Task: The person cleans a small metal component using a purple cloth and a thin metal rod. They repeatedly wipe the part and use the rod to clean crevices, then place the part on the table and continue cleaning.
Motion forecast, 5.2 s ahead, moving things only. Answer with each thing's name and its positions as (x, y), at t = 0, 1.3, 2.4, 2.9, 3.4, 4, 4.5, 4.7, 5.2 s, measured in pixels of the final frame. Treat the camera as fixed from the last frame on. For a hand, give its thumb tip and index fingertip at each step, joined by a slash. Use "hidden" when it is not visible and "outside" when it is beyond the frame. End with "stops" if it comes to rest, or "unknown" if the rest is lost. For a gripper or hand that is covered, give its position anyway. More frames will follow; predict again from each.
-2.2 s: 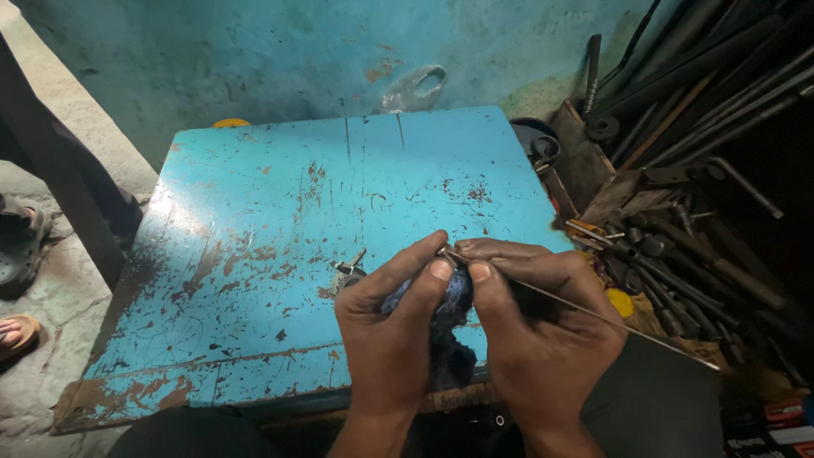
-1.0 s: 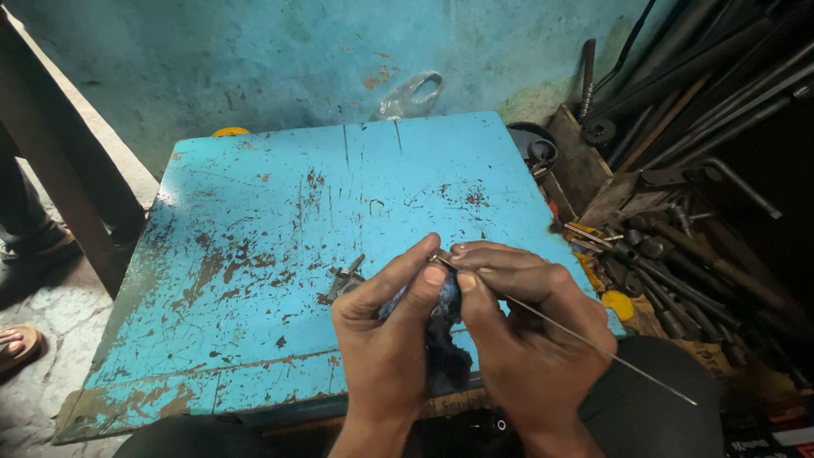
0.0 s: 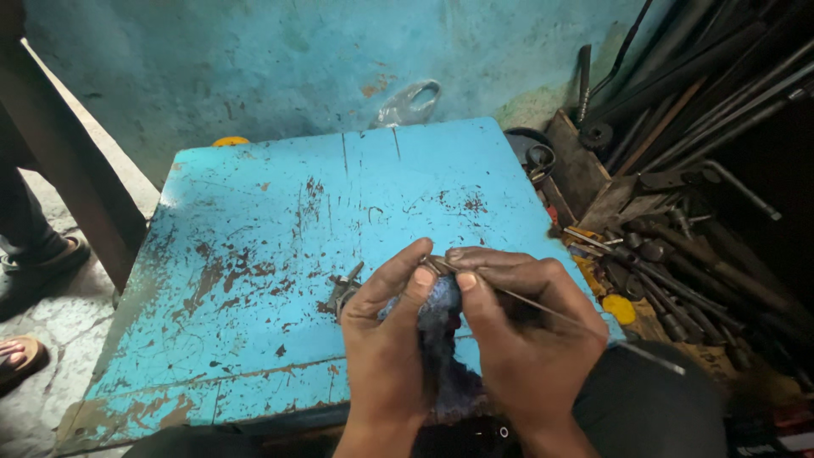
purple cloth: (441, 324) (451, 333) (410, 304) (420, 322) (451, 304) (463, 298) (439, 306) (431, 307) (417, 312)
thin metal rod: (560, 316) (564, 297) (526, 319) (513, 325) (512, 350) (539, 344) (526, 372) (538, 337) (522, 333)
small metal tube-shaped part: (427, 261) (450, 267) (449, 265) (468, 277) (451, 278) (455, 278) stops
left hand: (427, 276)/(430, 249) (449, 283)/(451, 252) (440, 281)/(430, 246) (461, 290)/(441, 275) (436, 278)/(437, 268) (443, 274)/(444, 277) (443, 277)/(453, 249) (445, 277)/(452, 247) (442, 280)/(434, 254)
right hand: (474, 275)/(482, 279) (475, 277)/(486, 271) (483, 278)/(478, 269) (479, 289)/(476, 282) (469, 325)/(476, 318) (486, 313)/(490, 314) (484, 324)/(482, 316) (496, 290)/(491, 273) (472, 298)/(476, 281)

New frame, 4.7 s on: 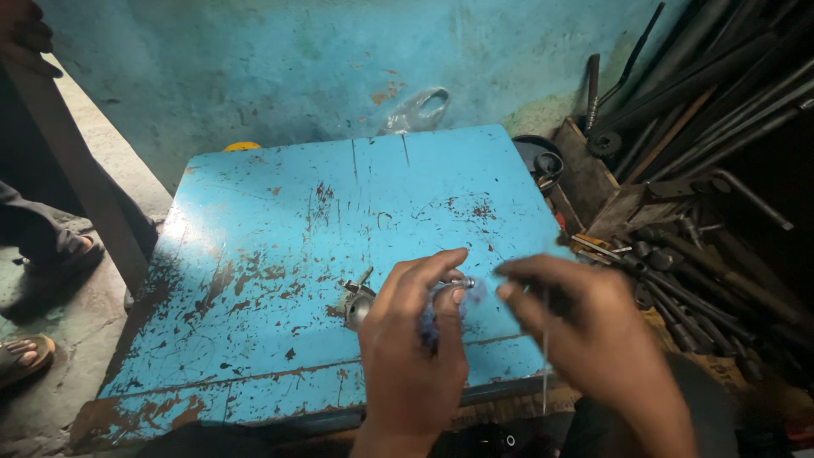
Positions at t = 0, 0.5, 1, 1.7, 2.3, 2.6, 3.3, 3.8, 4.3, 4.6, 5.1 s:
purple cloth: (439, 313) (425, 318) (450, 355) (447, 336) (447, 331) (443, 328) (447, 311) (445, 313) (438, 313) (460, 318) (448, 311)
thin metal rod: (546, 343) (530, 340) (568, 334) (535, 341) (512, 342) (515, 345) (509, 319) (507, 306) (503, 304) (528, 322) (554, 369)
small metal tube-shaped part: (464, 282) (466, 287) (495, 287) (479, 290) (469, 282) (468, 282) (453, 271) (466, 274) (449, 274) hidden hidden
left hand: (453, 284)/(460, 253) (449, 286)/(442, 261) (415, 287)/(434, 256) (462, 298)/(461, 288) (455, 290)/(451, 285) (451, 288)/(447, 283) (448, 276)/(444, 257) (458, 294)/(459, 272) (449, 282)/(443, 263) (481, 298)/(485, 285) (462, 273)/(466, 260)
right hand: (503, 296)/(498, 278) (479, 304)/(483, 287) (503, 296)/(503, 272) (491, 302)/(486, 277) (493, 324)/(481, 309) (495, 328)/(481, 314) (482, 295)/(480, 290) (482, 276)/(479, 271) (492, 262)/(487, 254) (501, 280)/(501, 271) (681, 264)/(701, 262)

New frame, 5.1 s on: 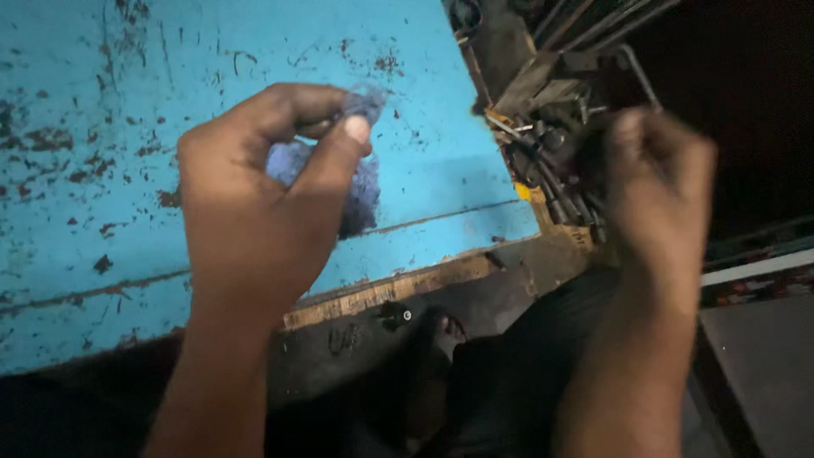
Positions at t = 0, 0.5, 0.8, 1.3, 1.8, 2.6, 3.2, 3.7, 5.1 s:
purple cloth: (337, 178) (320, 175) (311, 184) (277, 199) (293, 173) (356, 222) (347, 200) (348, 205) (393, 219)
thin metal rod: (468, 246) (471, 266) (485, 210) (423, 178) (451, 142) (478, 157) (556, 122) (588, 114) (514, 137)
small metal tube-shaped part: hidden hidden hidden hidden (278, 104) (353, 155) (304, 104) (295, 105) (379, 134)
left hand: (360, 115)/(366, 93) (337, 117)/(343, 108) (325, 98)/(334, 109) (283, 127)/(270, 106) (261, 114)/(264, 98) (352, 168)/(361, 149) (298, 104)/(306, 95) (280, 98)/(288, 99) (371, 145)/(375, 106)
right hand: (633, 120)/(647, 120) (483, 232)/(480, 223) (425, 165)/(417, 166) (315, 135)/(318, 113) (339, 132)/(329, 128) (375, 121)/(368, 127) (442, 68)/(422, 48) (468, 51)/(442, 36) (410, 84)/(394, 62)

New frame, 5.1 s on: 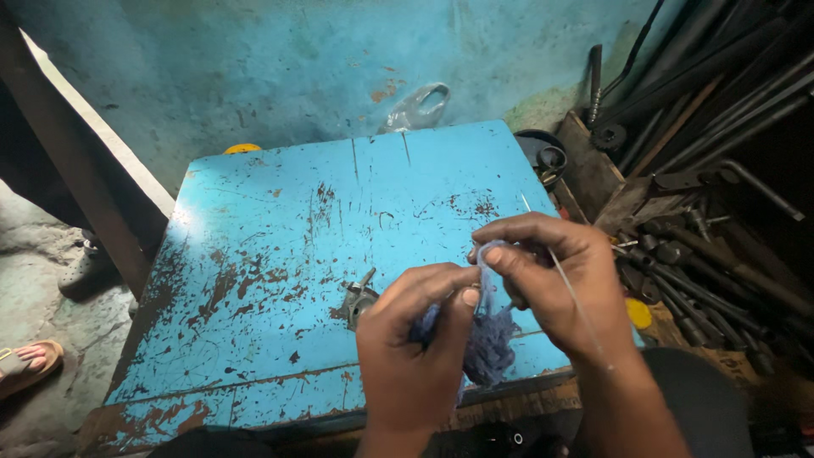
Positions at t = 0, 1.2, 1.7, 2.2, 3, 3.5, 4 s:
purple cloth: (486, 337) (461, 331) (451, 331) (459, 335) (471, 336) (472, 339) (458, 336)
thin metal rod: (566, 282) (523, 298) (513, 297) (553, 288) (567, 292) (594, 304) hidden
small metal tube-shaped part: (474, 286) (439, 284) (429, 279) (431, 286) (460, 281) (461, 281) (448, 283)
left hand: (470, 292)/(472, 272) (424, 281)/(425, 272) (412, 280)/(418, 272) (425, 282)/(428, 282) (438, 285)/(442, 273) (439, 284)/(443, 271) (427, 283)/(432, 268)
right hand: (493, 254)/(483, 241) (454, 279)/(454, 296) (450, 295)/(469, 315) (469, 258)/(458, 264) (491, 264)/(475, 268) (534, 320)/(521, 320) (500, 227)/(496, 215)

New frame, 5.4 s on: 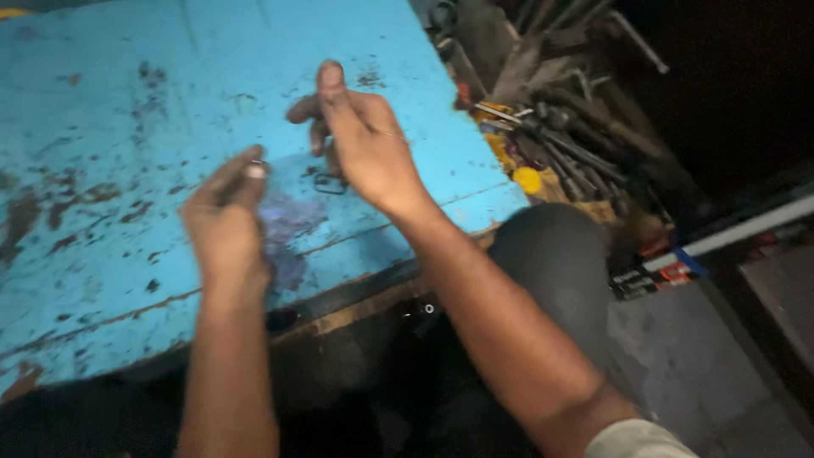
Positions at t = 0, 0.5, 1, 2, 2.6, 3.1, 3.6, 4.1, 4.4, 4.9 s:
thin metal rod: hidden hidden (368, 157) hidden (354, 190) (349, 184) (362, 207) (376, 188) stops
small metal tube-shaped part: (258, 163) (294, 181) (307, 175) (304, 190) (303, 192) (314, 202) (299, 196) (316, 196) (313, 195) (309, 197)
left hand: (260, 173)/(255, 157) (283, 184)/(283, 176) (301, 192)/(299, 177) (298, 195)/(297, 186) (298, 199)/(296, 188) (312, 206)/(314, 195) (298, 198)/(299, 188) (309, 200)/(311, 190) (308, 201)/(308, 188) (296, 188)/(314, 212)
right hand: (327, 79)/(297, 121) (321, 168)/(310, 160) (333, 166)/(335, 164) (322, 182)/(325, 179) (311, 193)/(317, 189) (329, 194)/(333, 192) (307, 203)/(311, 200) (352, 152)/(355, 204) (346, 153)/(354, 205) (340, 159)/(348, 209)

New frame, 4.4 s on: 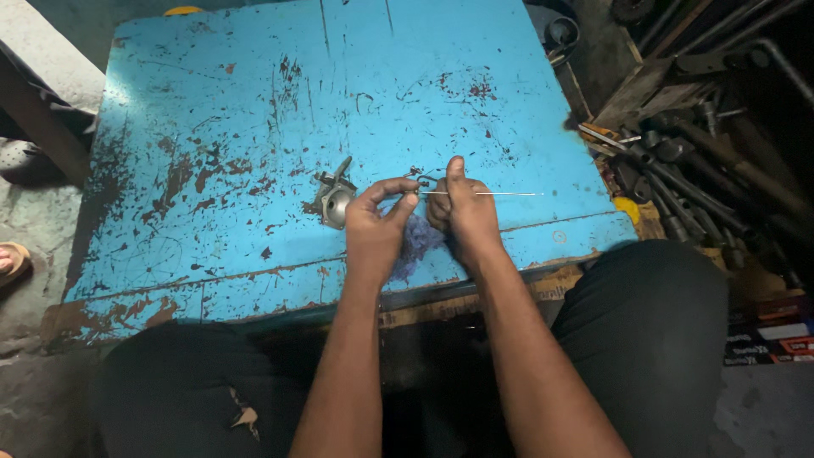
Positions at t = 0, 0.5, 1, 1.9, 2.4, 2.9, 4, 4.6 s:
thin metal rod: (481, 193) (477, 195) (477, 196) (490, 197) (496, 199) (490, 200) hidden (490, 204)
left hand: (415, 198)/(417, 186) (406, 184)/(416, 208) (414, 193)/(424, 197) (417, 197)/(423, 205) (420, 203)/(421, 184) (421, 200)/(423, 190) (415, 200)/(415, 188) (421, 203)/(423, 194)
right hand: (458, 156)/(457, 207) (452, 161)/(450, 210) (449, 164)/(450, 209) (438, 175)/(442, 216) (471, 160)/(467, 211) (462, 163)/(461, 213) (430, 181)/(426, 193) (450, 172)/(457, 214)

